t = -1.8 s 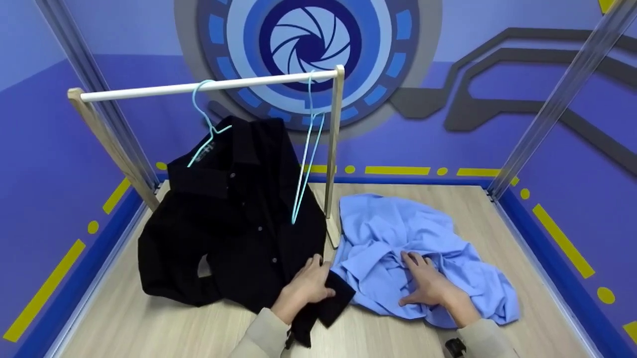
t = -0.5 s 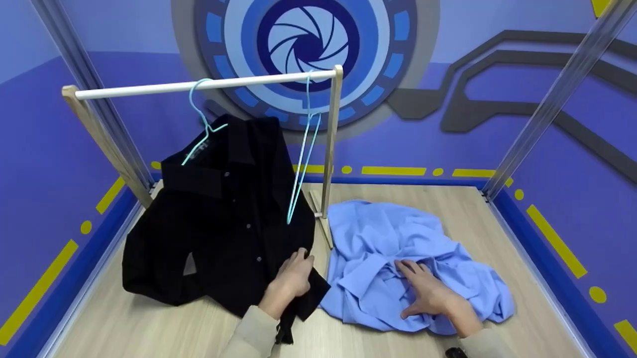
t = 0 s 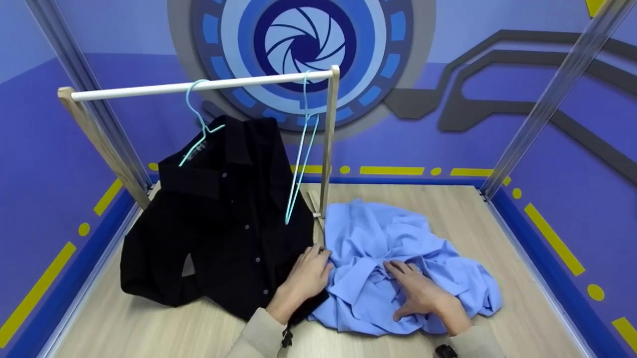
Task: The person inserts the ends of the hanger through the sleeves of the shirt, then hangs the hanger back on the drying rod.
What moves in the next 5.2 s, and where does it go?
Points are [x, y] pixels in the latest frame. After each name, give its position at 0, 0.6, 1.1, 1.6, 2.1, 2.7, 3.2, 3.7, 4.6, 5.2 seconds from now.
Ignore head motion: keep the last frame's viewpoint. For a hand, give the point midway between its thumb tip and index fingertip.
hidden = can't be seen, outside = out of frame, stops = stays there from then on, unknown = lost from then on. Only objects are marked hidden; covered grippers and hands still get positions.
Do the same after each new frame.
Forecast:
light blue shirt: [395, 266] [386, 270] [381, 270] stops
left hand: [335, 261] [351, 268] [349, 270] [352, 273] [351, 274] [347, 271] [346, 264] [338, 256] [341, 257] [344, 268]
right hand: [391, 293] [380, 294] [376, 294] [376, 295] [376, 291] [401, 258] [419, 257] [410, 265] [404, 263] [427, 246]

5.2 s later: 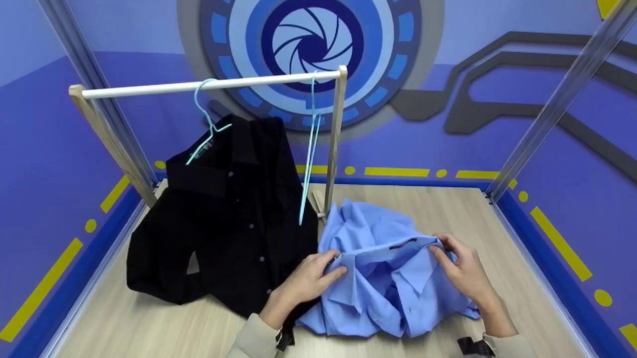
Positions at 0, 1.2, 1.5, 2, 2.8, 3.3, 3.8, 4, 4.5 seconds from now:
left hand: [348, 268] [325, 274] [323, 274] [321, 294] [305, 257] [303, 255] [325, 261] [333, 263] [335, 265]
right hand: [433, 248] [439, 259] [440, 259] [453, 255] [451, 257] [440, 260] [425, 263] [420, 267] [410, 274]

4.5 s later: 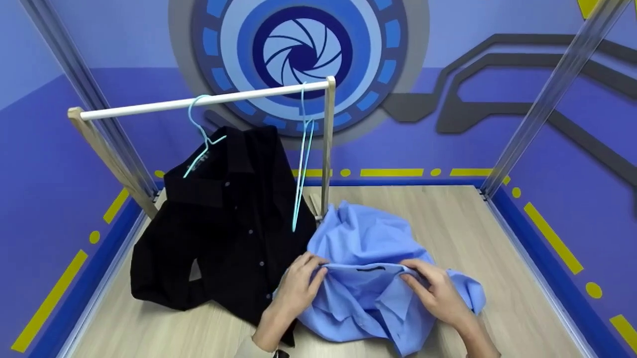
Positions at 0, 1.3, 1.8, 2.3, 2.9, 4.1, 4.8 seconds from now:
left hand: [331, 268] [314, 259] [306, 255] [305, 255] [309, 256] [319, 260] [327, 277]
right hand: [403, 275] [427, 283] [443, 275] [465, 255] [434, 275] [388, 279] [405, 247]

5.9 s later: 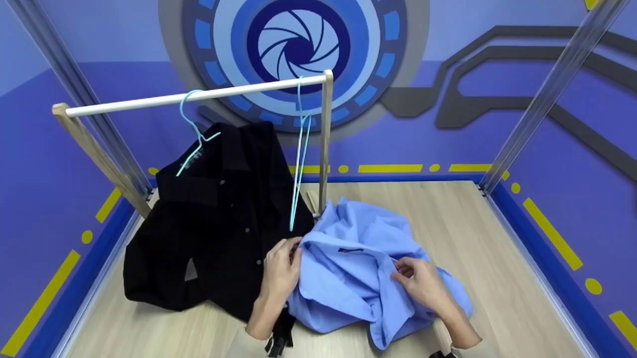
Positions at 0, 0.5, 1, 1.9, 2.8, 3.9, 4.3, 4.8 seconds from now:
turquoise wire hanger: [301, 159] [301, 159] [301, 159] [301, 159] [297, 154] [299, 155] [294, 152] [278, 154]
left hand: [305, 247] [309, 251] [282, 229] [299, 202] [296, 196] [270, 192] [263, 192] [247, 199]
right hand: [394, 275] [400, 260] stops

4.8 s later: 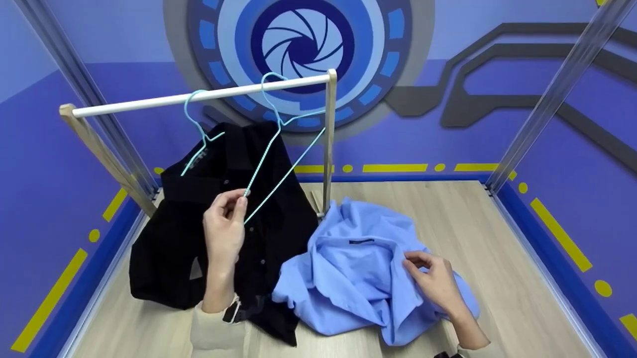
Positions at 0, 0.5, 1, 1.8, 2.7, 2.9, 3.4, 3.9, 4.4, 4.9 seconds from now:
turquoise wire hanger: [282, 153] [273, 160] [267, 175] [264, 201] [278, 228] [287, 238] [303, 251] [319, 257] [329, 258] [346, 259]
left hand: [251, 198] [239, 208] [228, 218] [216, 236] [214, 254] [218, 259] [233, 264] [250, 268] [263, 270] [281, 272]

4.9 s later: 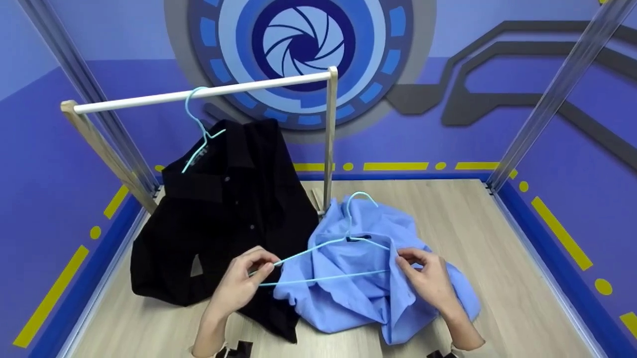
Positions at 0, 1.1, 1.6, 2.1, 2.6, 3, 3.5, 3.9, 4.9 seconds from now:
turquoise wire hanger: [346, 257] [367, 260] [373, 259] [374, 260] [375, 261] [374, 261] [381, 255] [385, 252] [389, 248]
left hand: [281, 269] [309, 268] [316, 267] [319, 267] [321, 270] [319, 264] [303, 248] [311, 262] [313, 260]
right hand: [397, 259] [392, 258] [388, 254] [388, 246] [392, 247] [390, 246] [397, 243] [402, 239] [407, 237]

